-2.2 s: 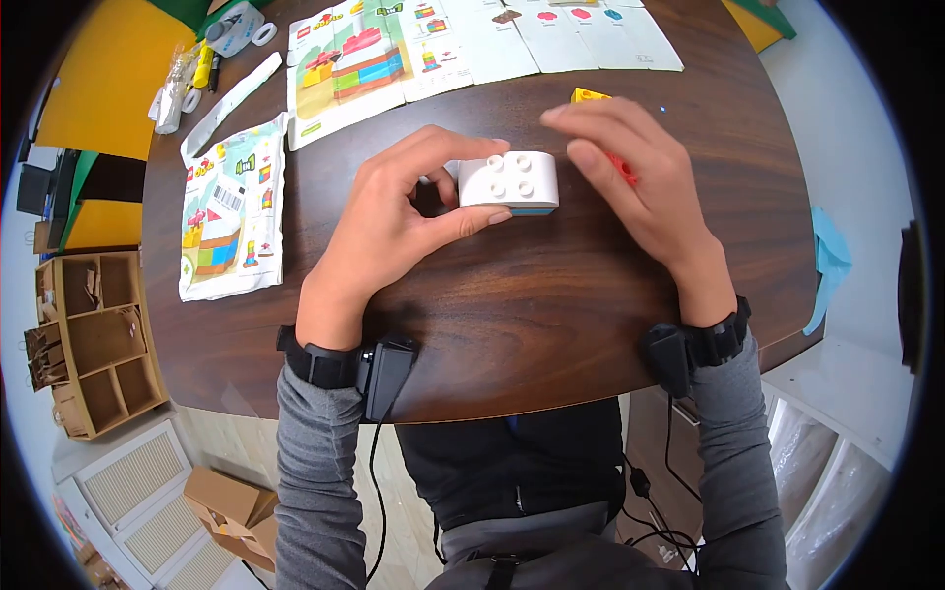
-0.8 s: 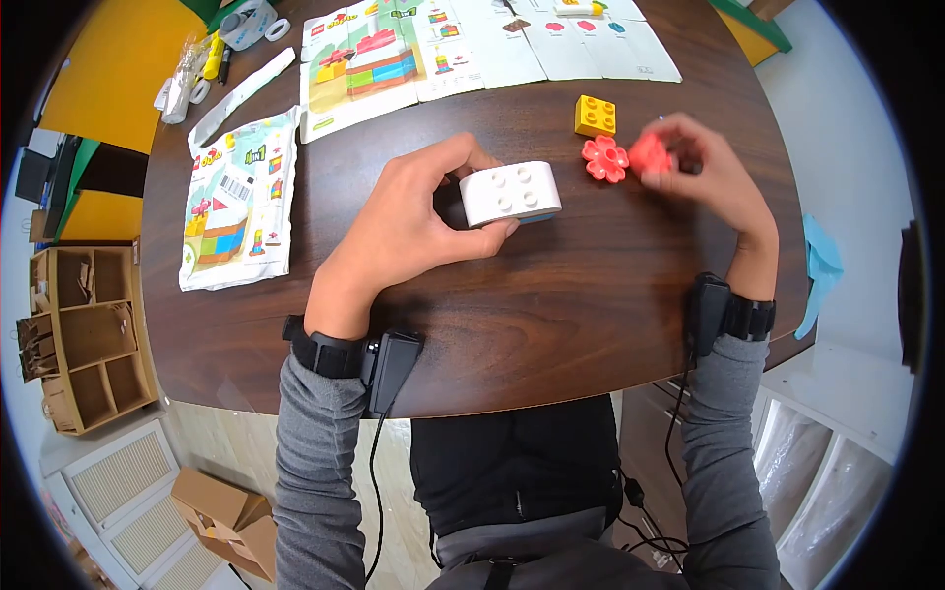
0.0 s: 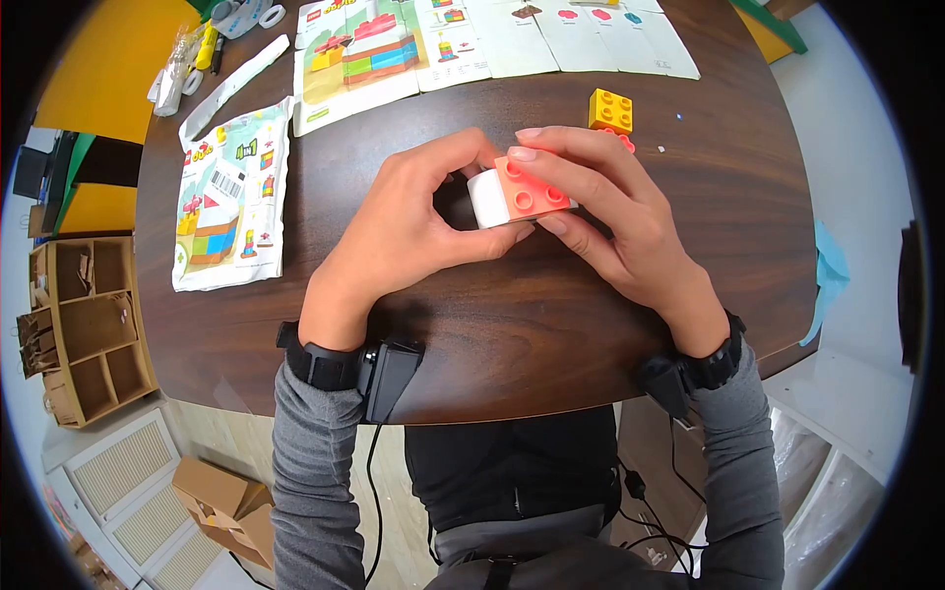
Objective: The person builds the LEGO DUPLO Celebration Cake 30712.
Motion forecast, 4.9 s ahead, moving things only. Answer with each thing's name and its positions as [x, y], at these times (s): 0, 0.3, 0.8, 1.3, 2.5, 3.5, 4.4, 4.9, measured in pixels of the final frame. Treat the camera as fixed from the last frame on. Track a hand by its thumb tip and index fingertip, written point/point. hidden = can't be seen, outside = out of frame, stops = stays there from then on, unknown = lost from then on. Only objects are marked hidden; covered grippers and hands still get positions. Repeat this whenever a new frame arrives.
white-topped DUPLO cake base: [505, 198] [506, 198] [513, 195] [511, 193] [512, 193] [512, 194] [516, 197] [529, 196]
coral square brick: [532, 186] [531, 186] [530, 179] [531, 177] [531, 177] [533, 180] [556, 182] [565, 181]
coral flower piece: [622, 143] [622, 143] [604, 153] [622, 139] [556, 143] stops
left hand: [519, 228]/[492, 178] [520, 221]/[508, 161] [518, 225]/[500, 173] [520, 222]/[496, 174] [518, 224]/[497, 174] [519, 223]/[507, 169] [524, 225]/[509, 172] [528, 224]/[518, 163]
right hand: [539, 215]/[513, 153] [542, 223]/[516, 153] [605, 116]/[625, 116] [591, 140]/[610, 103] [627, 101]/[628, 61] [603, 122]/[608, 78] [577, 79]/[557, 60] outside

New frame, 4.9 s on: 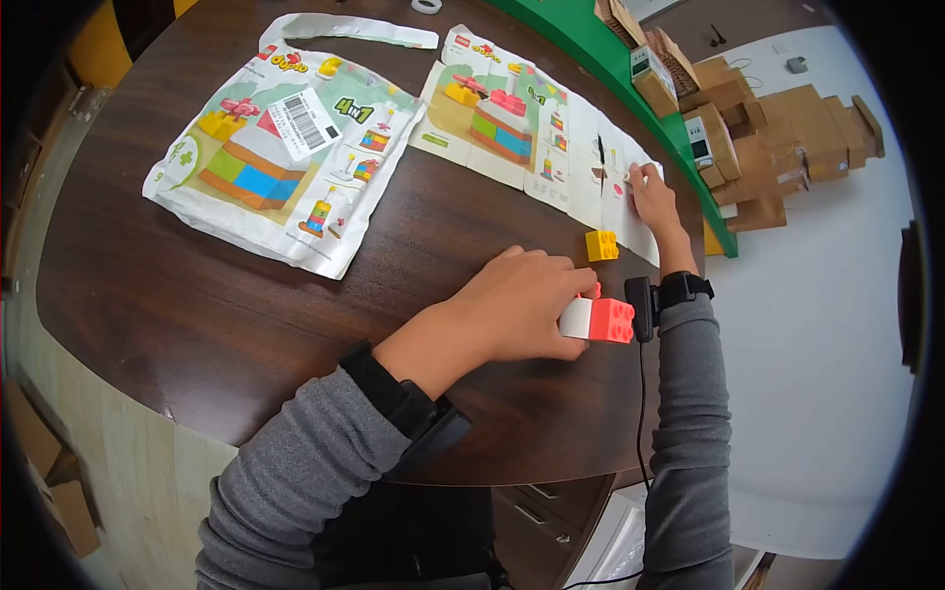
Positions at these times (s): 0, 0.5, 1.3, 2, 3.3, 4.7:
white-topped DUPLO cake base: [579, 319] [576, 320] [556, 324] [549, 318] [540, 330] [548, 352]
coral square brick: [611, 320] [614, 322] [593, 327] [593, 323] [581, 346] [599, 364]
yellow square brick: [601, 246] [601, 246] [601, 246] [601, 246] [577, 271] [537, 280]
white toy candle with yellow flame: [658, 210] [684, 246] [656, 329] [621, 323] [610, 346] [639, 370]
left hand: [574, 337]/[577, 292] [579, 340]/[580, 297] [579, 346]/[587, 303] [569, 344]/[576, 304] [569, 355]/[564, 313] [558, 304]/[586, 270]
right hand: [631, 163]/[635, 170] [673, 235]/[710, 210] [619, 320]/[683, 302] [643, 269]/[648, 243] [601, 290]/[624, 260] [568, 312]/[592, 279]

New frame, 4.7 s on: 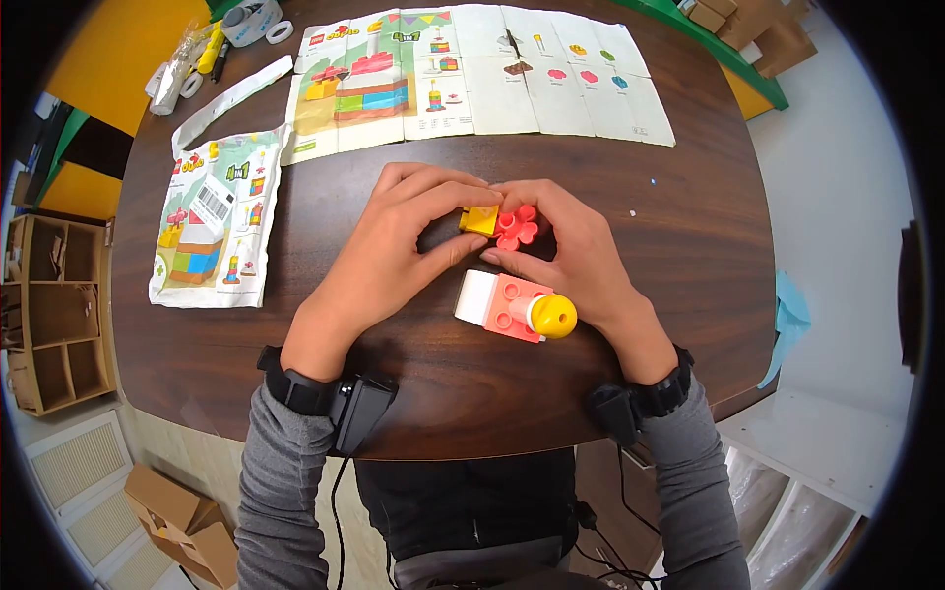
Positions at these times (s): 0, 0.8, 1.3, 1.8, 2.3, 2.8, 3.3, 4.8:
coral flower piece: [515, 227] [521, 185] [489, 193] [469, 225] [470, 220] [478, 230] [591, 250] [629, 374]
yellow square brick: [480, 218] [462, 222] [470, 226] [463, 240] [459, 227] [515, 239] [569, 251] [610, 373]
torn DUPLO packaging bag: [217, 218] [217, 218] [217, 218] [217, 218] [217, 218] [217, 218] [198, 232] [197, 291]
left hand: [472, 245]/[488, 194] [467, 242]/[466, 181] [475, 252]/[468, 177] [476, 252]/[466, 195] [468, 244]/[468, 189] [471, 243]/[468, 180] [342, 261]/[297, 189] [271, 320]/[245, 287]
right hand: [495, 248]/[506, 199] [521, 209]/[521, 177] [513, 211]/[511, 172] [493, 245]/[486, 218] [490, 247]/[480, 218] [483, 251]/[472, 218] [563, 246]/[577, 210] [598, 371]/[646, 321]

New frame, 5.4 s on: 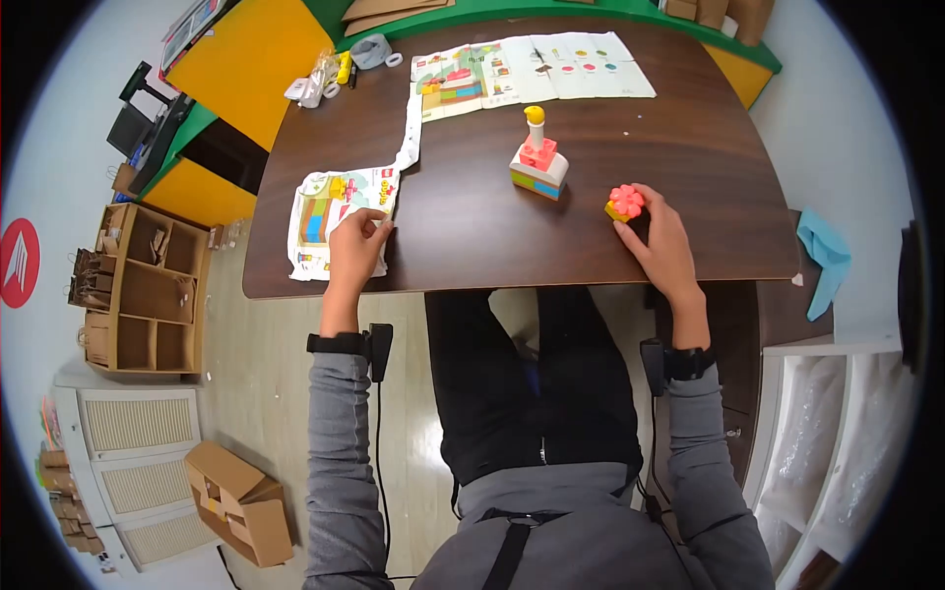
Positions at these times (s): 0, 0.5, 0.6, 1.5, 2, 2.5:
coral flower piece: [626, 201] [628, 202] [630, 201] [656, 203] [654, 193] [641, 193]
yellow square brick: [617, 211] [617, 210] [619, 210] [666, 216] [643, 205] [628, 197]
torn DUPLO packaging bag: [340, 218] [334, 231] [334, 235] [399, 197] [397, 210] [397, 210]
left hand: [391, 220]/[378, 213] [378, 221]/[369, 218] [372, 226]/[366, 225] [435, 160]/[420, 142] [449, 480]/[445, 470] [495, 513]/[497, 502]
right hand: [621, 221]/[636, 182] [621, 215]/[635, 187] [623, 214]/[635, 186] [653, 214]/[659, 191] [642, 201]/[669, 172] [634, 203]/[642, 174]

